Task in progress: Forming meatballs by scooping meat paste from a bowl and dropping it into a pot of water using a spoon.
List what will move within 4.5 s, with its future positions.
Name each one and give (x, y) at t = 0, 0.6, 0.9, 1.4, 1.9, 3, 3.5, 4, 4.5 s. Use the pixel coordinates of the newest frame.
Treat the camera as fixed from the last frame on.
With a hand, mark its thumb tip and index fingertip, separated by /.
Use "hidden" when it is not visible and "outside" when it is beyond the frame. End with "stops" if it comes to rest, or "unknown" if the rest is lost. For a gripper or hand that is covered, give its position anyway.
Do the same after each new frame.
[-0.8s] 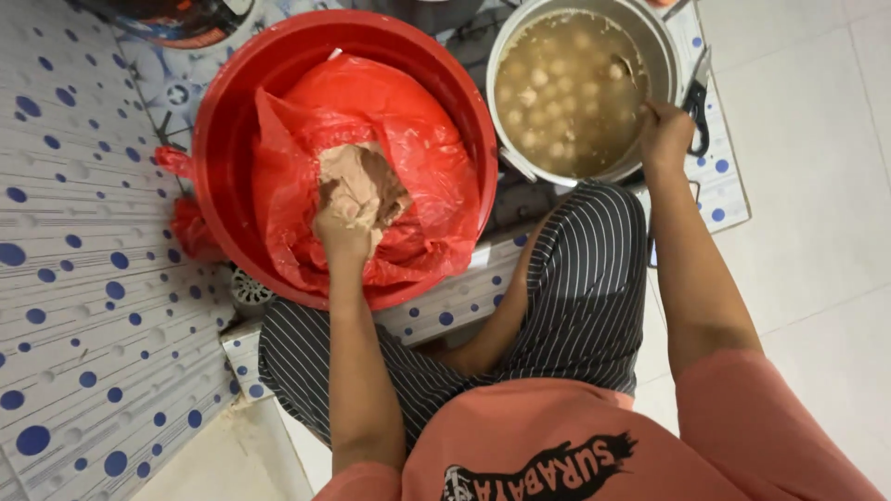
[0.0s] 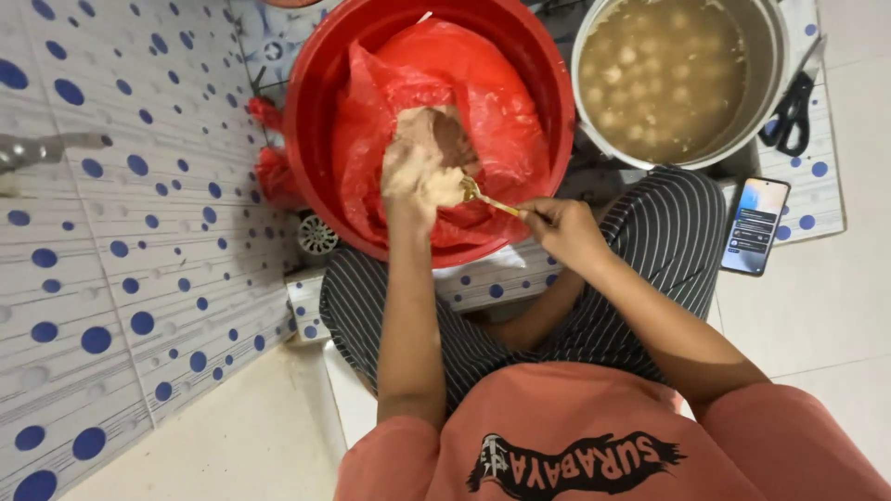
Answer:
gold spoon: (490, 200) (510, 188) (513, 183) (510, 184) (519, 180) (497, 161) (451, 170) (559, 154) (719, 123)
lump of meat paste: (433, 184) (402, 173) (415, 173) (405, 178) (426, 178) (423, 175) (429, 171) (538, 134) (705, 107)
left hand: (423, 152)/(409, 141) (422, 155)/(407, 158) (421, 153)/(414, 155) (425, 157)/(417, 159) (455, 168)/(444, 165) (448, 157)/(442, 163) (467, 170)/(451, 157) (456, 166)/(448, 163) (452, 166)/(436, 170)
right hand: (529, 217)/(520, 216) (552, 213)/(543, 210) (556, 211)/(545, 208) (555, 211)/(547, 206) (565, 207)/(557, 201) (549, 197)/(539, 182) (500, 196)/(485, 190) (604, 186)/(597, 184) (737, 157)/(735, 146)

